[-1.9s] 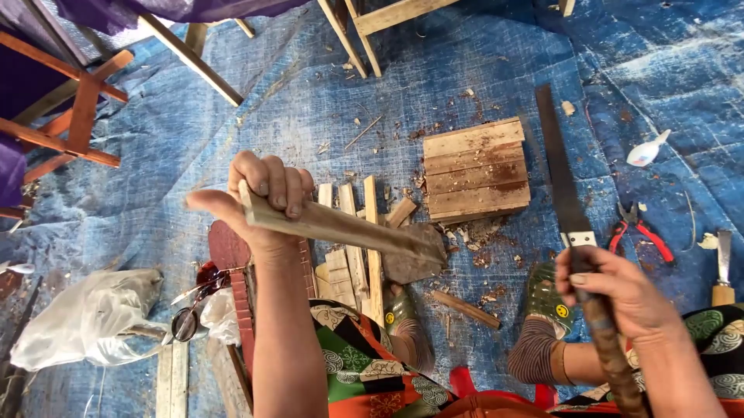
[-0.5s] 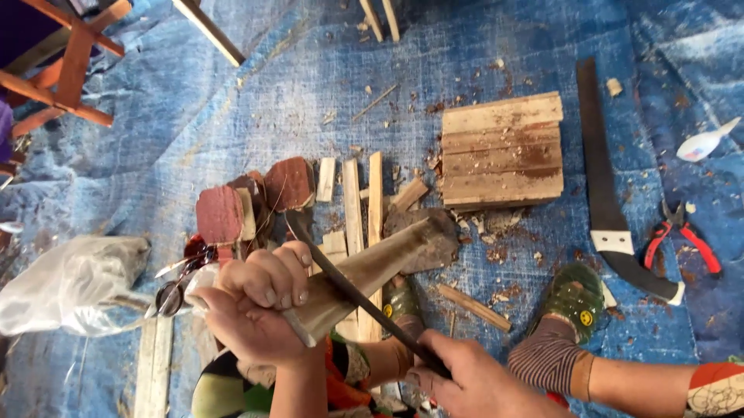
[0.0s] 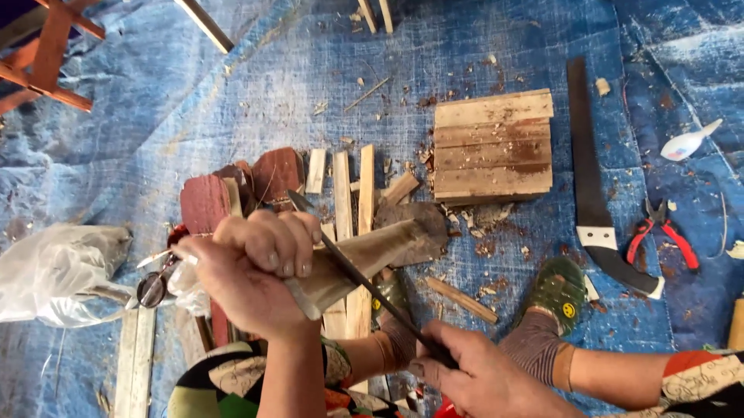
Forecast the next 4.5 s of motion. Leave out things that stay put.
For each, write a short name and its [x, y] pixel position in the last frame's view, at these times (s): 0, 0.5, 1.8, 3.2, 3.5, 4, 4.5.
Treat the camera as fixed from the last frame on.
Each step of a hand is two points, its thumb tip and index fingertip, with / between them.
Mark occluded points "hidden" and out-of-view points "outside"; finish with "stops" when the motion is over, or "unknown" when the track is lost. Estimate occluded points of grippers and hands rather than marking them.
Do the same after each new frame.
flat brown wooden slat: [355, 261] [361, 269] [403, 255] [397, 253] [401, 252] [393, 257] [392, 258]
long knife with wooden handle: [378, 296] [416, 285] [417, 292] [425, 286] [421, 296] [424, 291] [420, 283]
left hand: [186, 249]/[269, 268] [225, 205]/[296, 258] [254, 230]/[314, 249] [247, 232]/[308, 254] [247, 233]/[310, 253] [239, 240]/[305, 262] [240, 239]/[306, 259]
right hand: [415, 365]/[423, 365] [444, 366]/[441, 358] [448, 364]/[449, 359] [451, 357]/[456, 350] [448, 374]/[452, 368] [463, 384]/[469, 374] [455, 369]/[456, 360]

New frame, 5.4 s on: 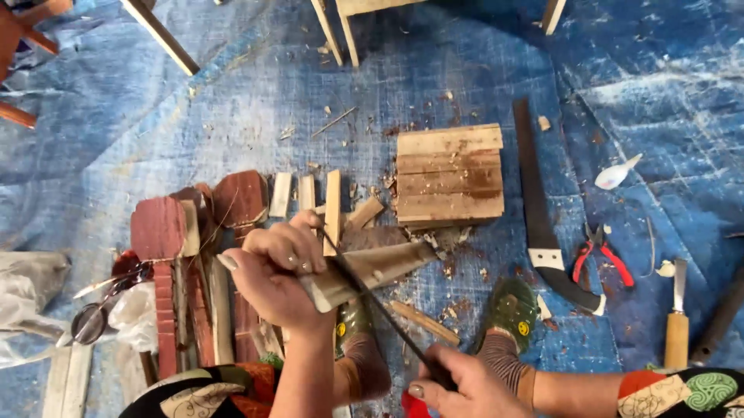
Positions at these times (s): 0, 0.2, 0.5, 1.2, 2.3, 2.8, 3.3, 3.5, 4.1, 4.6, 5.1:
flat brown wooden slat: [366, 271] [367, 268] [366, 268] [368, 274] [370, 273] [364, 268] [365, 259] [362, 266] [370, 260] [373, 257] [372, 243]
long knife with wooden handle: [386, 311] [392, 297] [393, 291] [394, 304] [405, 302] [394, 295] [416, 318] [391, 290] [400, 288] [407, 288] [431, 285]
left hand: [233, 246]/[288, 267] [232, 248]/[288, 268] [237, 249]/[294, 270] [226, 254]/[288, 272] [230, 268]/[300, 276] [223, 254]/[285, 270] [220, 258]/[288, 265] [224, 252]/[285, 266] [222, 251]/[288, 261] [244, 238]/[294, 252] [320, 178]/[333, 168]
right hand: [420, 390]/[422, 384] [422, 374]/[429, 366] [421, 372]/[429, 363] [422, 376]/[426, 367] [429, 364]/[432, 357] [420, 367]/[423, 359] [427, 362]/[427, 358] [419, 362]/[424, 359] [418, 354]/[428, 352] [420, 341]/[427, 337] [419, 299]/[419, 304]

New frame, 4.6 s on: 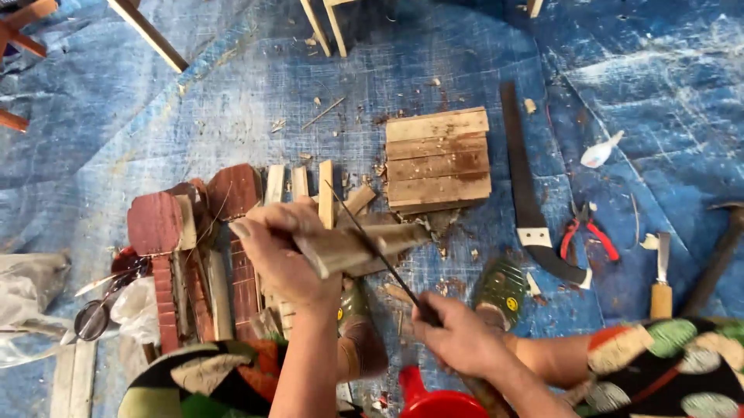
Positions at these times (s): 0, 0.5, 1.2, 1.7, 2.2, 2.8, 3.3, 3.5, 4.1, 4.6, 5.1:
flat brown wooden slat: [363, 244] [362, 232] [347, 224] [347, 240] [378, 229] [362, 233] [364, 237] [367, 238] [366, 234] [368, 239] [372, 244]
long knife with wooden handle: [398, 279] [421, 275] [401, 256] [376, 258] [379, 246] [382, 251] [386, 249] [388, 248] [385, 240] [386, 245] [386, 255]
left hand: [239, 227]/[287, 241] [311, 169]/[323, 160] [311, 184]/[325, 175] [290, 238]/[296, 233] [319, 242]/[325, 238] [311, 246]/[320, 233] [321, 242]/[323, 239] [328, 241]/[330, 239] [328, 248]/[329, 244] [328, 247]/[331, 239] [333, 251]/[336, 245]
right hand: [411, 329]/[417, 326] [409, 289]/[410, 294] [392, 274]/[397, 285] [388, 295]/[393, 297] [404, 302]/[405, 305] [402, 299]/[401, 302] [402, 298]/[404, 306] [417, 306]/[414, 309] [412, 308]/[413, 313] [414, 315]/[418, 315] [417, 323]/[415, 323]

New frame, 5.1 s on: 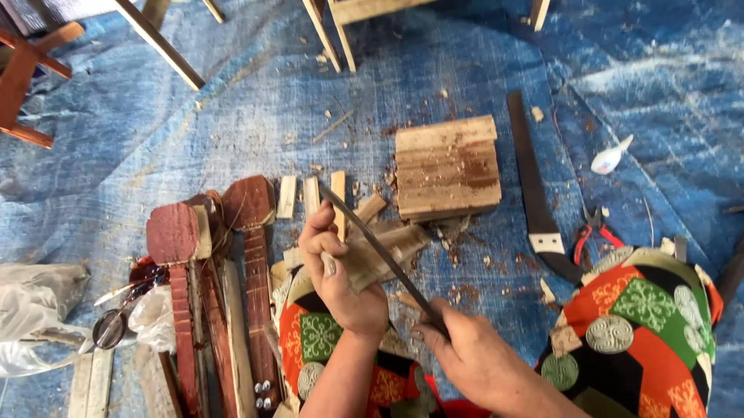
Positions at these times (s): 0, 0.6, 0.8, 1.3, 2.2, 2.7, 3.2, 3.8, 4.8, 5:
right hand: [424, 334]/[422, 334] [421, 325]/[420, 324] [416, 319]/[420, 324] [420, 315]/[421, 322] [428, 327]/[425, 322] [427, 335]/[418, 324] [417, 319]/[418, 322] [413, 319]/[410, 319] [421, 324]/[410, 318] [421, 331]/[417, 337]

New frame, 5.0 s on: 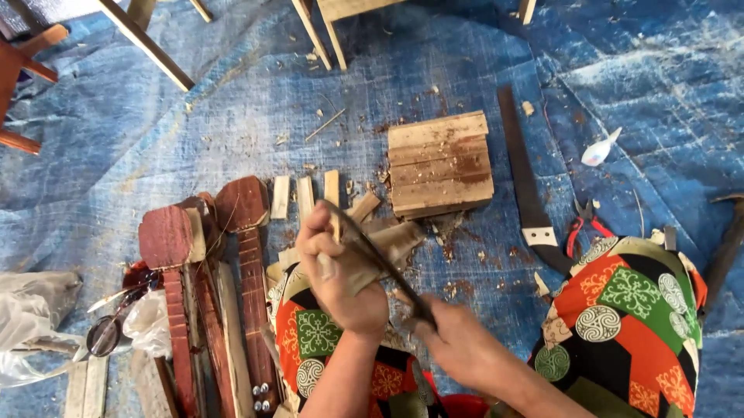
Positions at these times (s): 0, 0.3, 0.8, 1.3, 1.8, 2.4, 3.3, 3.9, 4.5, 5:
long knife with wooden handle: [389, 269] [389, 262] [386, 256] [385, 254] [387, 257] [389, 264] [387, 264] [385, 262] [391, 259] [393, 255]
left hand: [339, 250]/[343, 254] [341, 260]/[342, 256] [341, 259]/[340, 257] [344, 262]/[343, 255] [342, 261]/[346, 252] [344, 265]/[348, 258] [344, 258]/[348, 256] [343, 259]/[345, 258] [349, 260]/[346, 254] [339, 259]/[346, 252]
right hand: [418, 327]/[413, 333] [422, 325]/[404, 306] [419, 327]/[419, 328] [417, 326]/[421, 317] [420, 322]/[420, 316] [419, 317]/[415, 310] [421, 320]/[417, 316] [419, 321]/[413, 314] [420, 318]/[417, 318] [423, 320]/[420, 311]

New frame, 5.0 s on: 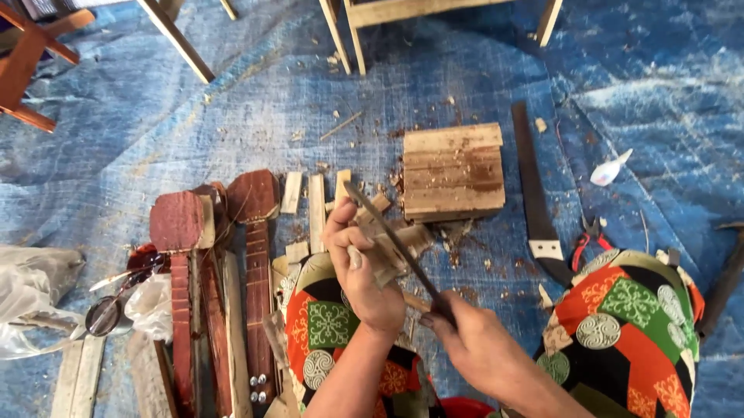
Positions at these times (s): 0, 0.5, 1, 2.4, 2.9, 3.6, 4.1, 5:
flat brown wooden slat: [389, 250] [399, 255] [398, 253] [399, 253] [398, 241] [398, 227] [392, 230] [399, 231]
long knife with wooden handle: [408, 259] [411, 261] [411, 261] [414, 263] [404, 255] [398, 240] [399, 246] [403, 255]
left hand: [363, 256]/[369, 250] [364, 258]/[368, 252] [362, 260]/[364, 255] [367, 263]/[366, 256] [365, 228]/[366, 237] [331, 212]/[349, 226] [333, 217]/[353, 228] [342, 221]/[359, 230]
right hand: [435, 324]/[433, 316] [442, 332]/[440, 325] [432, 323]/[429, 315] [434, 319]/[435, 325] [432, 310]/[425, 305] [423, 298]/[420, 302] [425, 310]/[425, 305] [425, 309]/[425, 308]

